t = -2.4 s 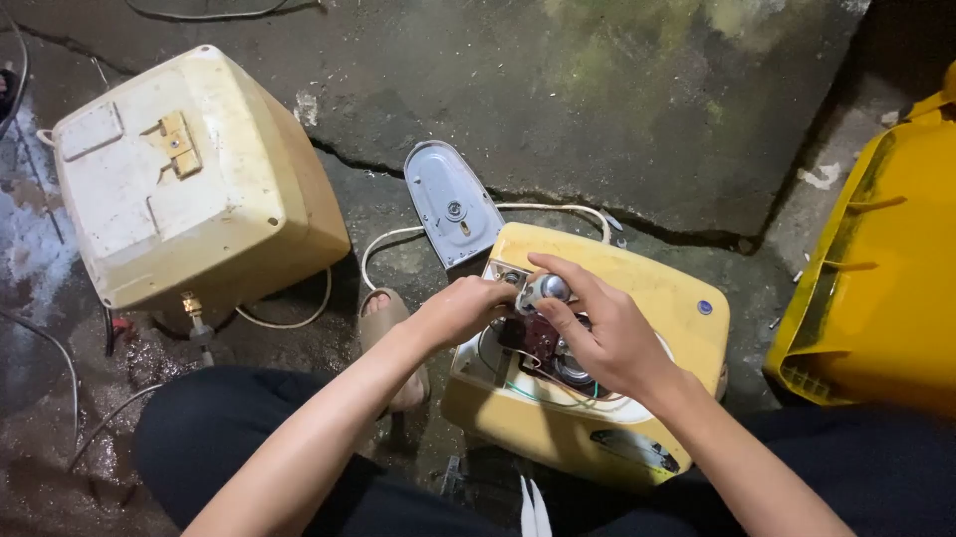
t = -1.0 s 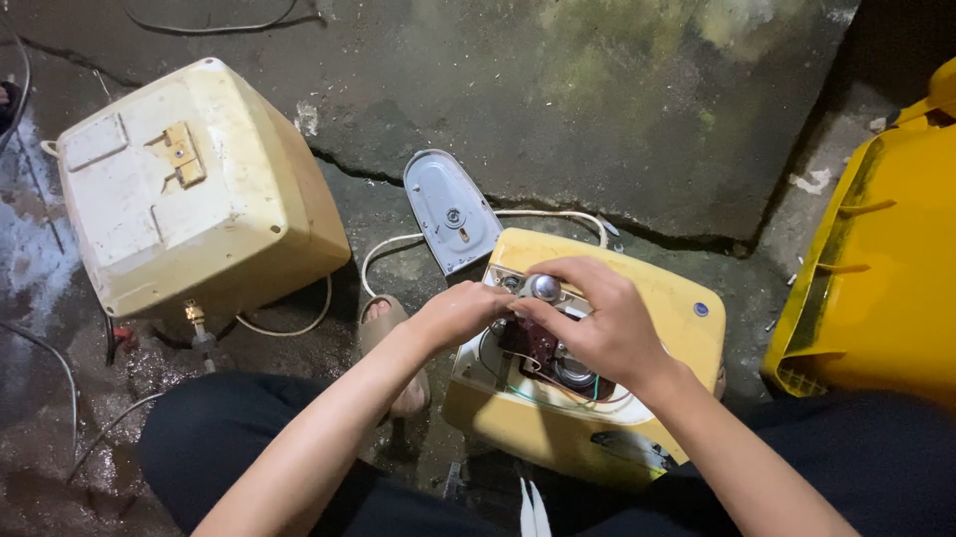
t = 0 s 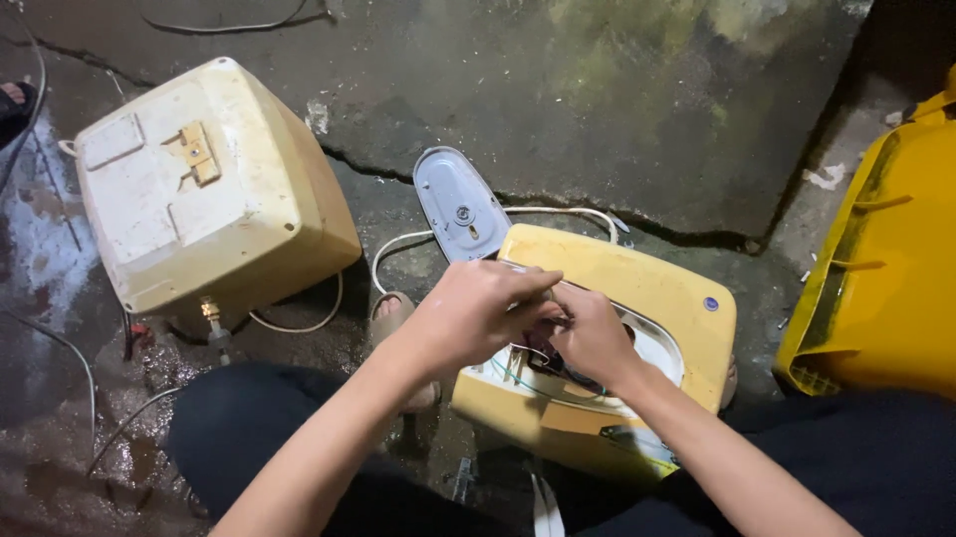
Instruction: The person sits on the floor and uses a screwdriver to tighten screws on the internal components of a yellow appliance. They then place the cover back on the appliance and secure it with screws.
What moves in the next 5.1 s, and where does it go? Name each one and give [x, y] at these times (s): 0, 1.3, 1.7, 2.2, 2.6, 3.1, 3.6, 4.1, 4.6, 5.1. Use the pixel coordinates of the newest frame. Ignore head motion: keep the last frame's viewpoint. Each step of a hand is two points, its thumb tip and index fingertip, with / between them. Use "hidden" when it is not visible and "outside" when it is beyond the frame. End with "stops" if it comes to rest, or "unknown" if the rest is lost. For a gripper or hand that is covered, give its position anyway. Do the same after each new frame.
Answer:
screwdriver with grey and blue handle: [541, 303] [554, 312] [555, 316] [549, 326] [551, 326] [697, 259] [720, 249] [759, 320] [753, 315] [734, 282]
left hand: [547, 308]/[552, 295] [553, 321]/[565, 294] [552, 329]/[574, 306] [548, 339]/[574, 326] [537, 294]/[558, 280] [441, 250]/[451, 252] [451, 267]/[449, 260] [472, 264]/[470, 262] [464, 262]/[458, 251] [517, 221]/[512, 208]
right hand: [543, 317]/[543, 326] [515, 336]/[531, 338] [512, 337]/[546, 347] [519, 332]/[537, 358] [513, 341]/[518, 332] [690, 265]/[693, 241] [761, 232]/[728, 234] [800, 302]/[762, 297] [780, 303]/[719, 299] [771, 261]/[741, 271]

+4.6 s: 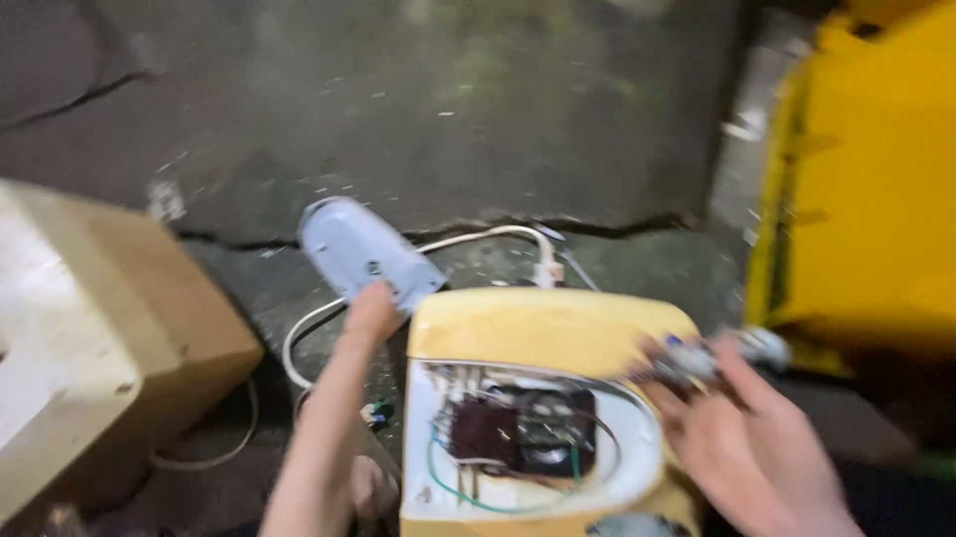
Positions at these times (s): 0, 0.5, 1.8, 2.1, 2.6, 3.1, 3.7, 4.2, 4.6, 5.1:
screwdriver with grey and blue handle: [702, 358] [671, 352] [655, 358] [669, 359] [658, 361] [646, 349] [635, 365] [575, 379] [517, 391] [485, 458]
small metal screw: hidden hidden [500, 409] [505, 412] [501, 419] [495, 425] [485, 412] [475, 385] hidden hidden
left hand: [395, 310]/[385, 298] [396, 326]/[390, 307] [473, 416]/[497, 396] [486, 429]/[504, 407] [495, 435]/[506, 404] [479, 438]/[486, 415] [490, 430]/[479, 398] [468, 393]/[470, 384] [461, 378]/[456, 370] [463, 386]/[460, 378]
right hand: [729, 343]/[663, 340] [708, 323]/[676, 334] [670, 338]/[644, 344] [680, 347]/[652, 341] [676, 342]/[653, 345] [668, 331]/[641, 334] [641, 353]/[618, 347] [542, 387]/[549, 354] [532, 406]/[533, 315] [511, 467]/[475, 413]

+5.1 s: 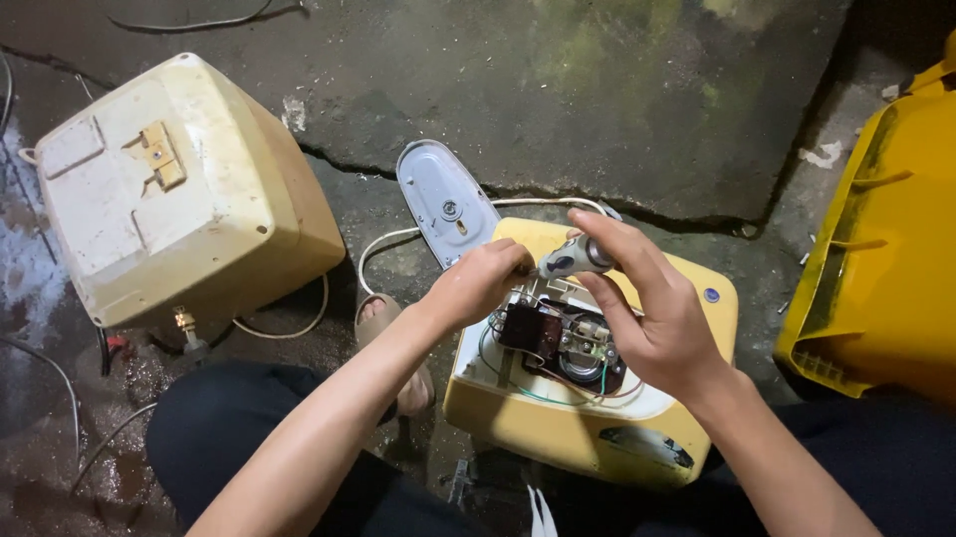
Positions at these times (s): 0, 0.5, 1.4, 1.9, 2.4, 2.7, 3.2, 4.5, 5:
screwdriver with grey and blue handle: [572, 258] [549, 256] [539, 254] [536, 255] [523, 259] [520, 265] [529, 275] [538, 267] [528, 266]
left hand: [526, 278]/[524, 271] [514, 288]/[516, 282] [508, 283]/[512, 280] [518, 249]/[543, 217] [534, 264]/[538, 241] [538, 266]/[542, 243] [541, 283]/[560, 249] [539, 272]/[564, 254] [527, 258]/[537, 232]
right hand: [586, 277]/[577, 213] [549, 271]/[548, 215] [535, 271]/[529, 223] [532, 274]/[538, 233] [537, 283]/[530, 257] [534, 275]/[525, 258] [530, 293]/[524, 283] [532, 289]/[526, 277] [529, 285]/[519, 265]

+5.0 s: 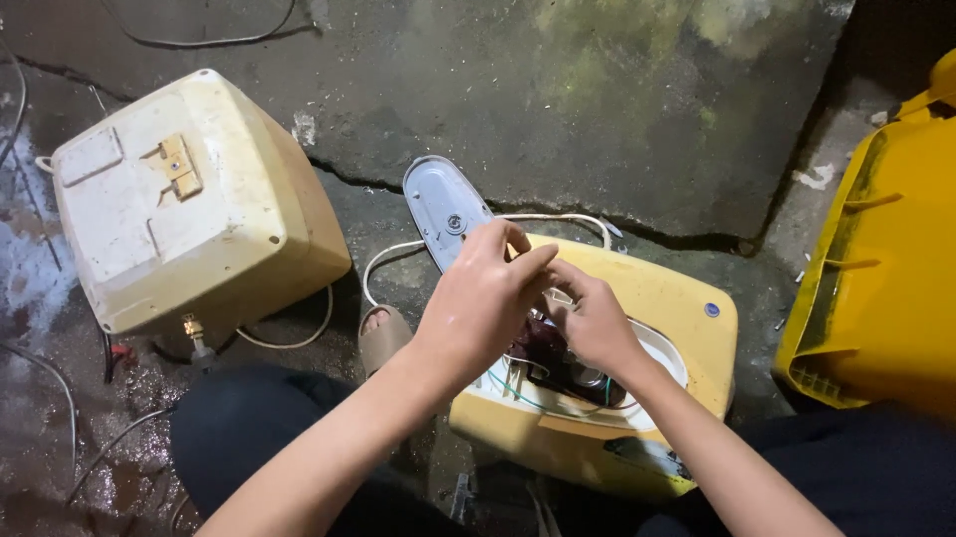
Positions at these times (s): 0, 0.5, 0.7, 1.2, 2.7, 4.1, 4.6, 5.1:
left hand: [541, 276]/[551, 251] [545, 293]/[563, 258] [540, 281]/[547, 258] [542, 292]/[554, 255] [542, 296]/[560, 256] [553, 300]/[567, 261] [552, 291]/[566, 256] [547, 298]/[564, 260]

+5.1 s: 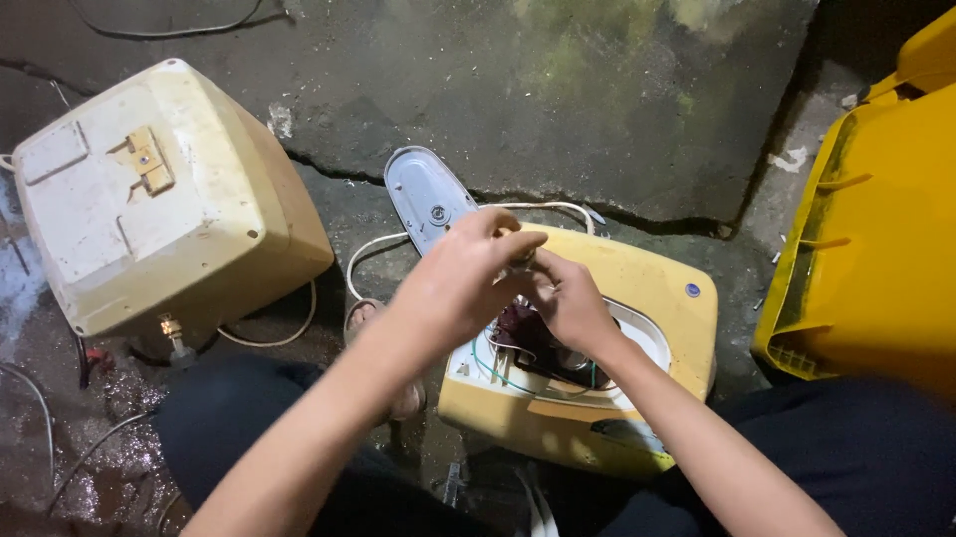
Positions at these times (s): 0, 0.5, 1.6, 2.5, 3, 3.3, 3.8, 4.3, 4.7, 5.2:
screwdriver with grey and blue handle: [520, 261] [516, 266] [695, 205] [712, 222] [681, 243] [678, 243] [683, 236] [665, 230] [627, 250] [633, 261]
left hand: [523, 279]/[539, 240] [527, 273]/[559, 238] [422, 229]/[420, 225] [443, 257]/[438, 256] [437, 262]/[434, 264] [439, 267]/[434, 269] [445, 255]/[438, 253] [419, 208]/[416, 202] [538, 227]/[532, 200] [491, 255]/[499, 247]
right hand: [523, 279]/[508, 274] [522, 280]/[515, 263] [736, 202]/[693, 184] [752, 216]/[726, 202] [720, 235]/[683, 231] [720, 234]/[674, 235] [722, 228]/[714, 230] [694, 219]/[653, 217] [655, 229]/[620, 236] [658, 244]/[626, 251]

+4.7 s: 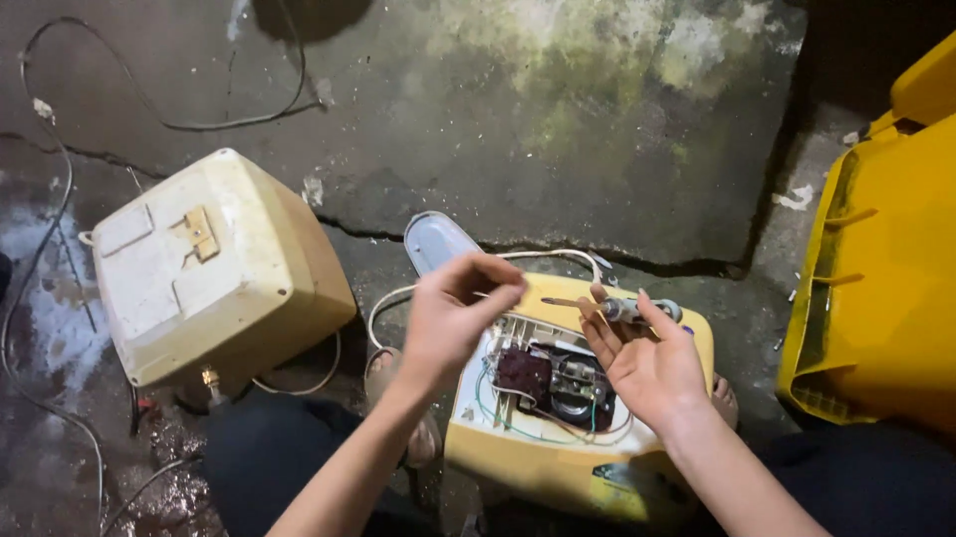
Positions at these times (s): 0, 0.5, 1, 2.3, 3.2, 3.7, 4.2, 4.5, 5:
screwdriver with grey and blue handle: [620, 309] [629, 318] [629, 328] [616, 311] [554, 292] [539, 297] stops
small metal screw: hidden [499, 309] hidden hidden hidden [485, 322] stops
left hand: [527, 295]/[522, 272] [497, 315]/[504, 307] [491, 326]/[497, 317] [479, 316]/[499, 307] [482, 333]/[479, 327] [486, 328]/[482, 328] stops
right hand: [643, 290]/[614, 296] [649, 302]/[623, 308] [648, 318]/[622, 323] [629, 295]/[608, 302] [537, 298]/[552, 278] [521, 305]/[536, 285] [516, 310]/[528, 288] stops

